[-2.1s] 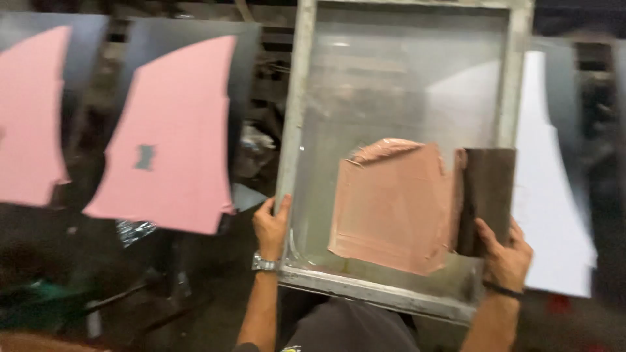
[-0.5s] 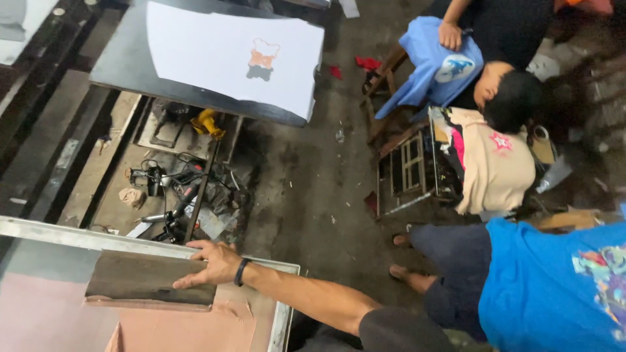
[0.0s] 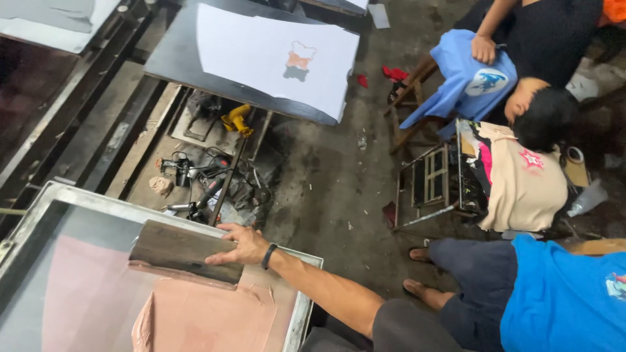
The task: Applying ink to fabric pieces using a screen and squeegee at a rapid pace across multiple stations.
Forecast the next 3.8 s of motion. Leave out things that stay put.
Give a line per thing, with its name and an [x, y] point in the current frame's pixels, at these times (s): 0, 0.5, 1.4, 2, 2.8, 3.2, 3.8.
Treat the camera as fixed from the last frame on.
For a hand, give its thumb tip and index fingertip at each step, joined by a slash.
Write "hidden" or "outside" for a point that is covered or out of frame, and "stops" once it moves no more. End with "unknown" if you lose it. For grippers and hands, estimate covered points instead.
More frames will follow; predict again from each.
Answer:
metal-framed printing screen: [147, 308] outside outside outside stops
wooden squeegee: [188, 252] [203, 247] outside outside outside outside outside
right hand: [211, 263]/[218, 250] [210, 281]/[223, 253] outside outside outside outside outside

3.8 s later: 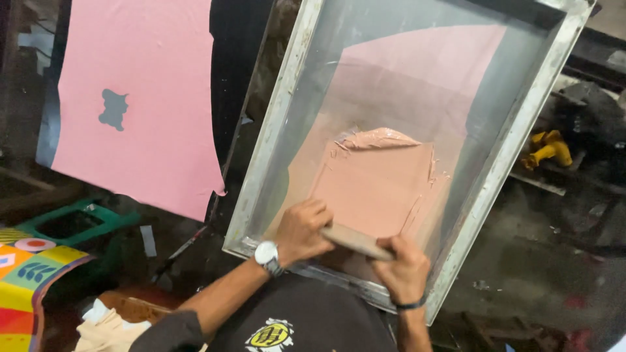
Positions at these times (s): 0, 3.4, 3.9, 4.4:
metal-framed printing screen: [396, 137] [300, 132] [322, 102] [308, 94]
wooden squeegee: [356, 242] [383, 180] [386, 166] [274, 185]
left hand: [329, 236]/[326, 225] [199, 153]/[197, 140] unknown
right hand: [380, 256]/[381, 245] [378, 203]/[393, 196] [375, 188]/[386, 187] [295, 203]/[309, 201]

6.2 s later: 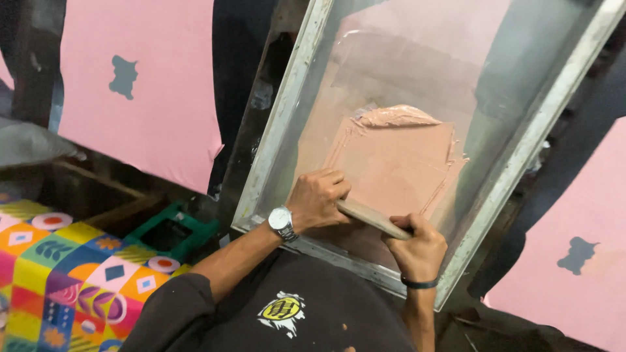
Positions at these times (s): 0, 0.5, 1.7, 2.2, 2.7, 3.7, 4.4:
metal-framed printing screen: [413, 108] [413, 108] [413, 108] [408, 122] [385, 96] [389, 117] [394, 109]
wooden squeegee: [374, 219] [362, 218] [363, 214] [456, 193] [458, 202] [477, 194] [384, 155]
left hand: [363, 223]/[338, 199] [324, 217]/[323, 212] [350, 221]/[340, 195] unknown
right hand: [385, 236]/[395, 226] [389, 245]/[388, 235] [378, 228]/[384, 220] [449, 215]/[449, 218] [442, 224]/[454, 220] [464, 210]/[469, 209] [397, 171]/[409, 169]

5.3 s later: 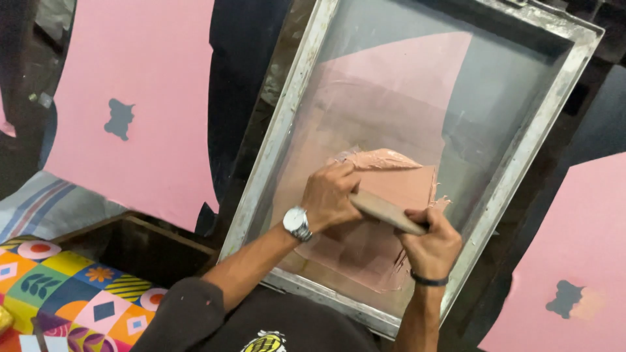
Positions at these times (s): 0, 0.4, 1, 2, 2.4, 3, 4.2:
metal-framed printing screen: [401, 161] [401, 161] [401, 161] [401, 161] [401, 161] [380, 160] [374, 173]
wooden squeegee: [386, 212] [357, 249] [369, 231] [361, 249] [349, 269] [445, 255] [449, 242]
left hand: [360, 204]/[349, 193] [325, 243]/[321, 237] [340, 223]/[338, 217] [332, 241]/[326, 233] [320, 261]/[316, 256] [262, 192]/[248, 184] [263, 197]/[256, 175]
right hand: [395, 226]/[408, 219] [370, 262]/[381, 264] [387, 252]/[392, 245] [370, 259]/[383, 262] [362, 286]/[371, 284] [433, 274]/[444, 274] [440, 266]/[453, 267]

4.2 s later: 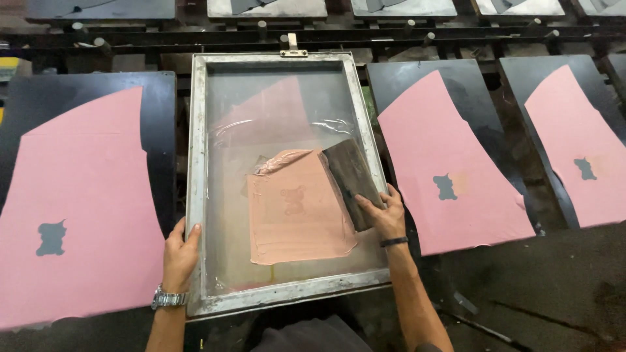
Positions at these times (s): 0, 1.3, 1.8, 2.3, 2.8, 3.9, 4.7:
metal-framed printing screen: [284, 176] [289, 159] stops
wooden squeegee: [352, 184] [317, 199] [296, 221] [301, 199] [306, 180] [306, 216] [303, 179]
left hand: [204, 223]/[193, 216] [238, 195]/[207, 174] [287, 224]/[271, 227] [285, 199]/[273, 198] [292, 186]/[277, 176] [290, 223]/[272, 216] [282, 185]/[273, 178]
right hand: [356, 200]/[368, 202] [322, 220]/[332, 215] [322, 226]/[315, 215] [325, 205]/[325, 197] [326, 184]/[325, 177] [322, 226]/[323, 215] [320, 184]/[320, 175]

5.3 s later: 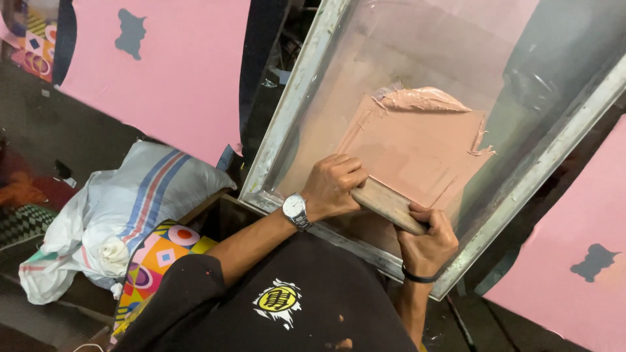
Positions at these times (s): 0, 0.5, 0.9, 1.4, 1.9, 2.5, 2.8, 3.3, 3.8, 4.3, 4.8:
metal-framed printing screen: [440, 98] [440, 98] [442, 105] [435, 95] [425, 122] [465, 99] stops
wooden squeegee: [387, 204] [402, 181] [505, 190] [494, 177] [503, 164] [445, 137] [418, 155] [445, 144] [405, 193] [433, 145] [382, 207]
left hand: [361, 193]/[354, 187] [377, 208]/[364, 135] [291, 123]/[277, 116] [288, 110]/[281, 105] [294, 118]/[287, 99] [396, 135]/[390, 75] [397, 160]/[390, 138] [425, 143]/[415, 115] [386, 208]/[361, 186] [410, 149]/[400, 127] [366, 193]/[362, 172]
right hand: [395, 215]/[412, 217] [414, 215]/[429, 213] [479, 207]/[493, 210] [474, 193]/[493, 193] [488, 183]/[499, 183] [448, 163]/[468, 162] [431, 170]/[445, 171] [456, 157]/[466, 149] [428, 200]/[437, 197] [445, 159]/[457, 149] [393, 236]/[398, 227]

